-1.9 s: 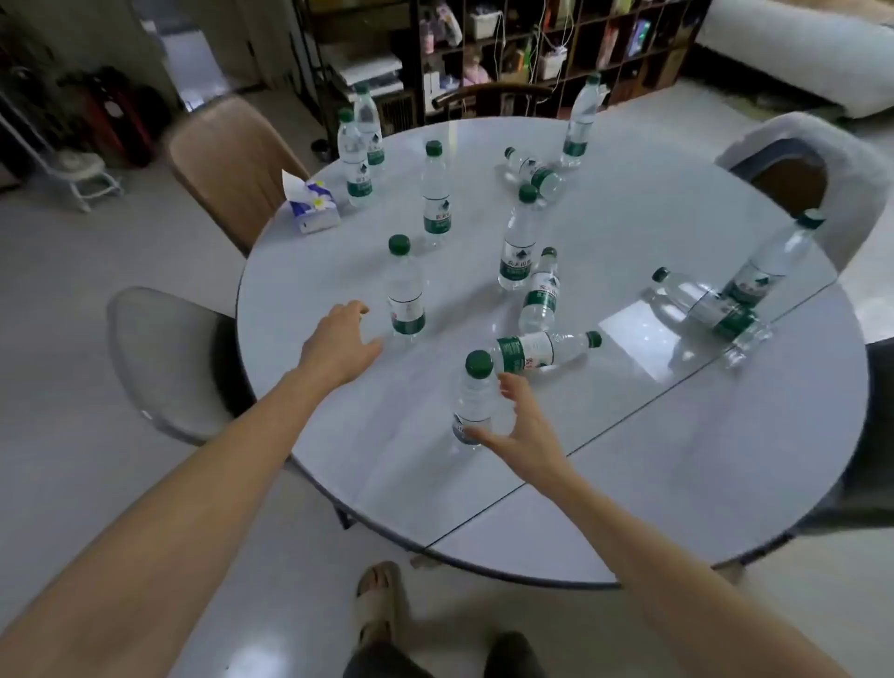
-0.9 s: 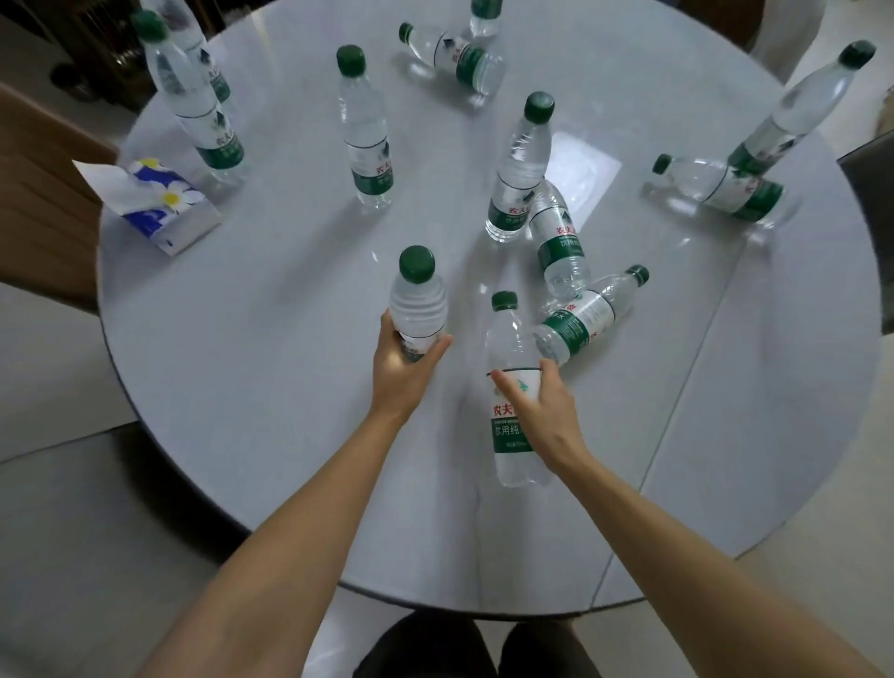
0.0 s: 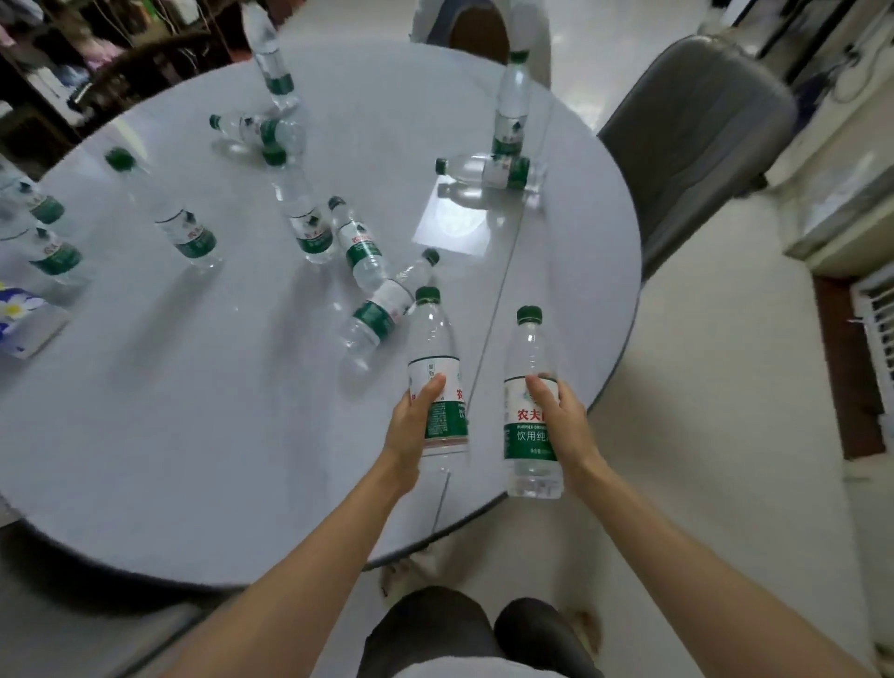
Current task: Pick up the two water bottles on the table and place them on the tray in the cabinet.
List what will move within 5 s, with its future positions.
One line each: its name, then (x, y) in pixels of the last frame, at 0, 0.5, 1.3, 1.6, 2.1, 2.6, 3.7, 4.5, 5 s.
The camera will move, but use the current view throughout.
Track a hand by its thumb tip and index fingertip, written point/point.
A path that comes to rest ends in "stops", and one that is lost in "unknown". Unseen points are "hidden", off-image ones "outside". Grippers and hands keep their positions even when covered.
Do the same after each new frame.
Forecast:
green-capped water bottle: (437, 380) (811, 398) outside (874, 106) (762, 12) outside outside outside outside
green-capped water bottle: (531, 404) outside outside outside (812, 11) outside outside outside outside
left hand: (447, 379)/(455, 390) (863, 400)/(838, 415) outside outside outside outside outside outside outside
right hand: (527, 381)/(524, 385) outside outside outside outside outside outside outside outside

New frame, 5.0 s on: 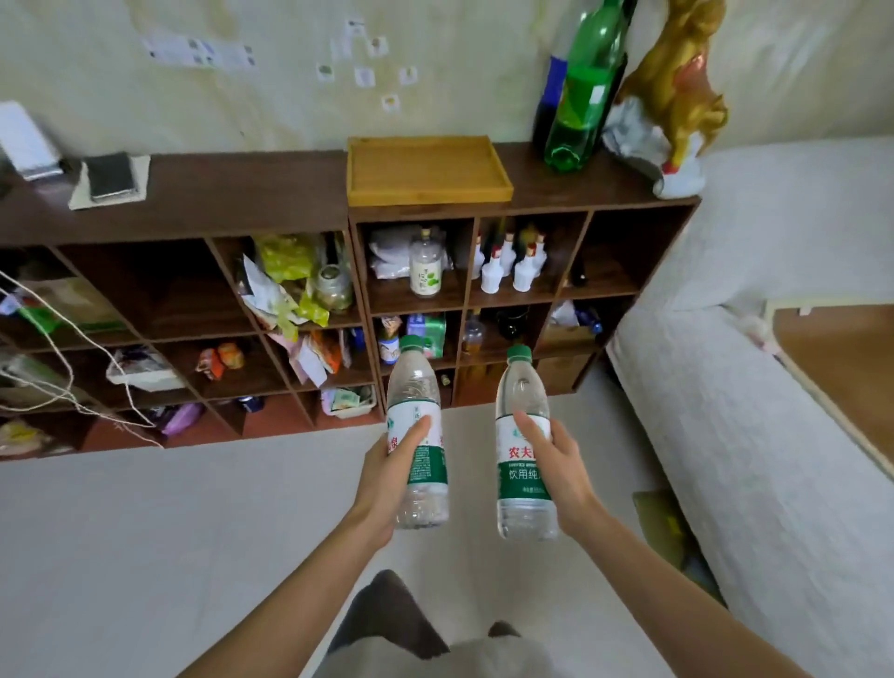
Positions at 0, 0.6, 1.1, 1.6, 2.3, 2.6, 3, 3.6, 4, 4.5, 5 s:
green-capped water bottle: (416, 433) (379, 202) (354, 171) (363, 168) (364, 166) (370, 164) (371, 165) (371, 165) hidden hidden hidden
green-capped water bottle: (524, 443) (465, 215) (420, 157) (418, 166) (427, 167) (411, 163) (398, 167) (398, 167) hidden hidden hidden
left hand: (428, 420)/(427, 429) (397, 138)/(382, 133) (387, 111)/(364, 98) (381, 119)/(362, 100) (372, 134)/(354, 109) (372, 134)/(356, 108) (364, 133)/(345, 115) (228, 285)/(208, 289) outside unknown
right hand: (513, 415)/(518, 419) (441, 138)/(452, 135) (411, 94)/(425, 79) (398, 108)/(417, 86) (399, 134)/(415, 108) (386, 132)/(400, 110) (391, 131)/(404, 117) (254, 243)/(240, 240) (1, 572)/outside outside unknown

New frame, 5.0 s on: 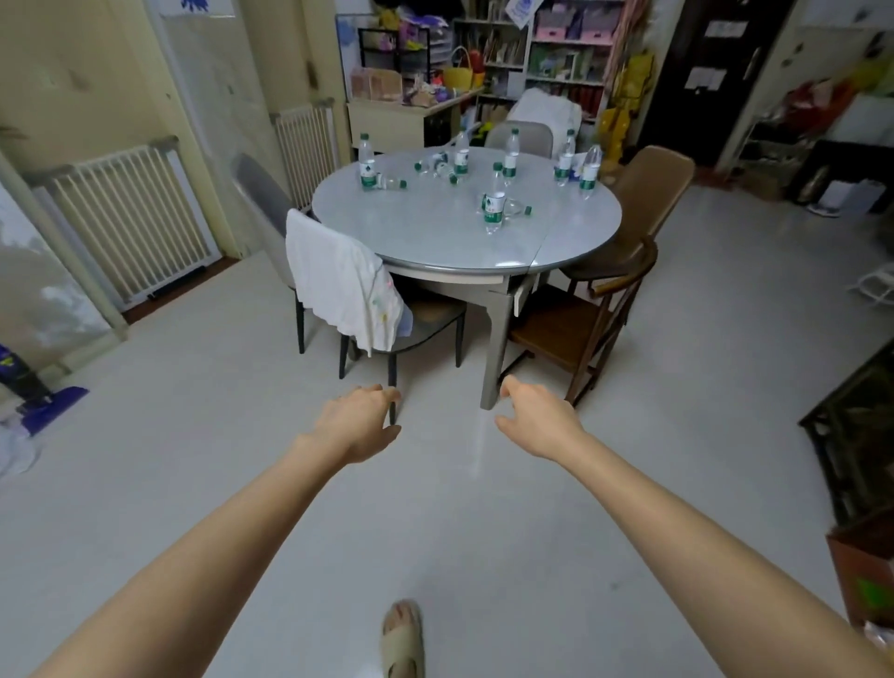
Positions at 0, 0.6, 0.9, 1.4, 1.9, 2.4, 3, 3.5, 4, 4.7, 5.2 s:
green-capped water bottle: (494, 199) (494, 199) (494, 199) (495, 197) (511, 209) (545, 212) (541, 210) (551, 211) (576, 239) (624, 503) outside
green-capped water bottle: (511, 210) (511, 210) (511, 210) (511, 210) (511, 210) (498, 209) (500, 215) (520, 192) (552, 209) (631, 405) outside
left hand: (398, 421)/(396, 395) (455, 257)/(456, 247) (465, 219)/(462, 213) (462, 192)/(460, 189) (491, 189)/(491, 186) (522, 208)/(526, 201) (515, 204)/(509, 200) (536, 171)/(529, 172) (570, 201)/(570, 195) (637, 419)/(659, 416) outside
right hand: (499, 409)/(505, 389) (518, 263)/(523, 258) (516, 205)/(522, 203) (488, 163)/(495, 158) (517, 171)/(520, 171) (552, 177)/(555, 174) (550, 173)/(554, 172) (553, 179)/(563, 179) (585, 200)/(592, 203) (659, 456)/(663, 473) outside

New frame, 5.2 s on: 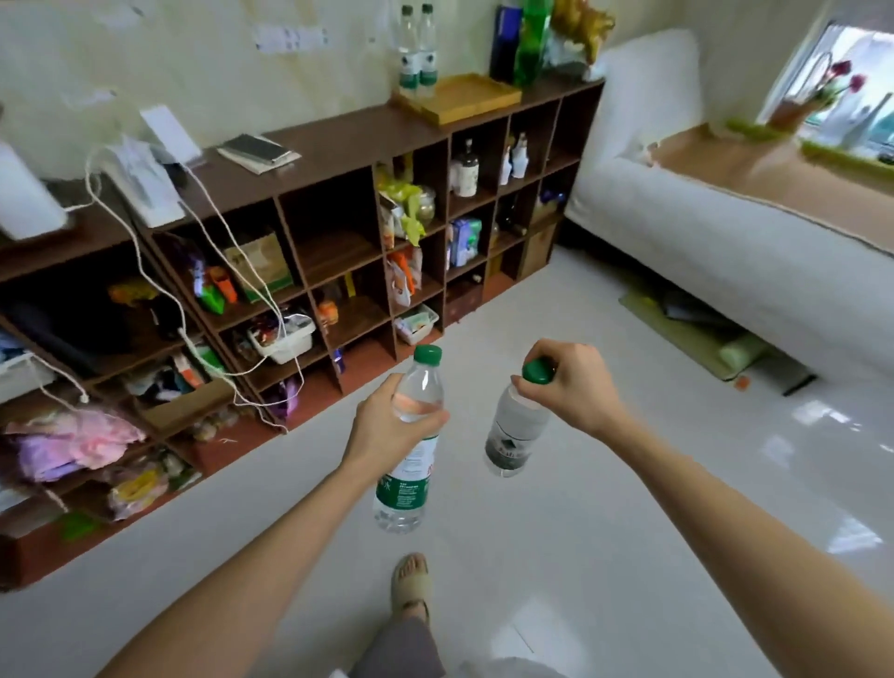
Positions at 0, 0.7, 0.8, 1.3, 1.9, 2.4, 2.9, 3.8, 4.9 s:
green-capped water bottle: (518, 419) (569, 173) (571, 140) (534, 35) (490, 11) (462, 21) (460, 17) outside outside
green-capped water bottle: (411, 440) (497, 195) (501, 168) (482, 62) (445, 55) (442, 57) (451, 56) (476, 34) (464, 36)
left hand: (446, 417)/(426, 398) (522, 174)/(512, 166) (525, 145)/(513, 138) (494, 38)/(481, 39) (455, 39)/(442, 32) (450, 40)/(435, 34) (461, 41)/(447, 31) (479, 77)/(462, 69) (478, 97)/(457, 91)
right hand: (514, 380)/(530, 376) (569, 157)/(580, 160) (569, 129)/(580, 131) (530, 30)/(536, 30) (474, 8)/(477, 7) (444, 11)/(443, 11) (441, 4)/(439, 4) (471, 8)/(471, 6) (458, 11)/(459, 6)

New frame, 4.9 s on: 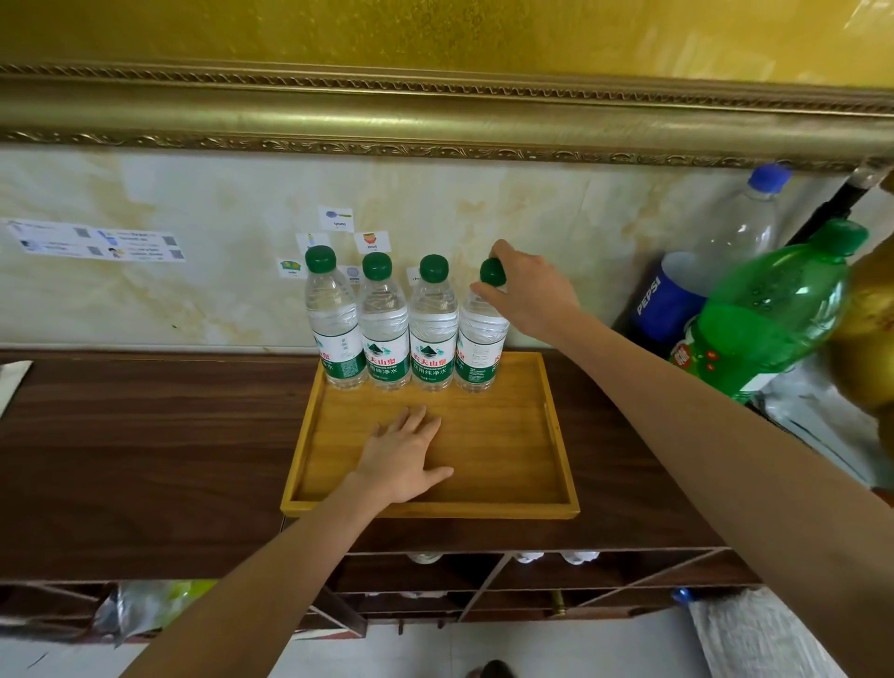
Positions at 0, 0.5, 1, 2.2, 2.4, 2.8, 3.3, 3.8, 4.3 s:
left hand: (454, 464)/(439, 409) (372, 446)/(353, 419) outside unknown
right hand: (473, 281)/(495, 264) (402, 339)/(403, 319) outside unknown

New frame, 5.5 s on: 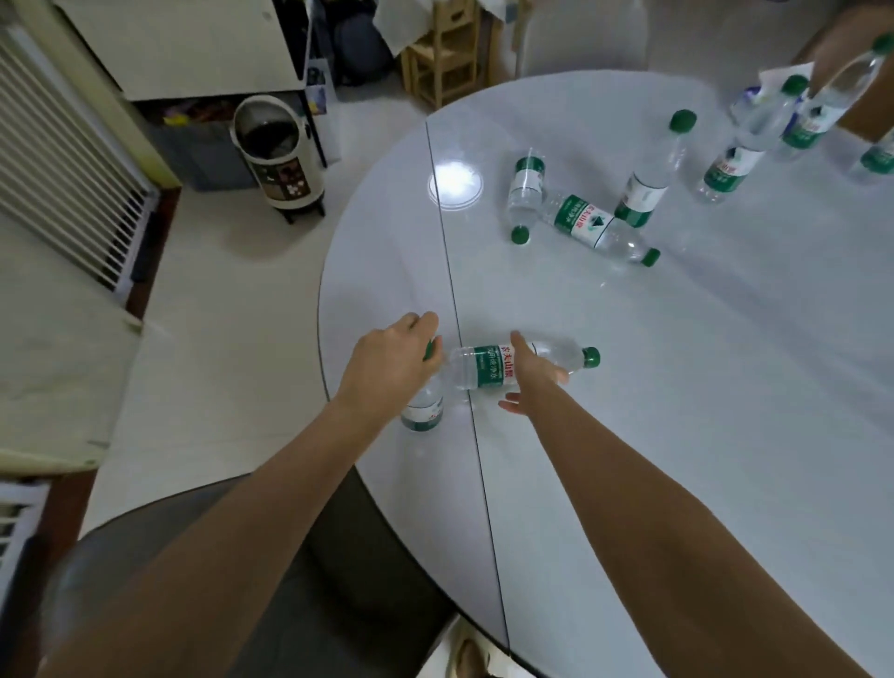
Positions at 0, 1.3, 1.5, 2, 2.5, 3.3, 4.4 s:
green-capped water bottle: (423, 390) (416, 409) (442, 469) outside hidden hidden hidden
green-capped water bottle: (520, 363) (515, 469) (530, 557) outside hidden hidden hidden
left hand: (431, 335)/(415, 346) (430, 380)/(400, 376) (473, 454)/(437, 434) outside unknown
right hand: (512, 333)/(558, 380) (476, 466)/(528, 452) (483, 552)/(554, 532) outside unknown

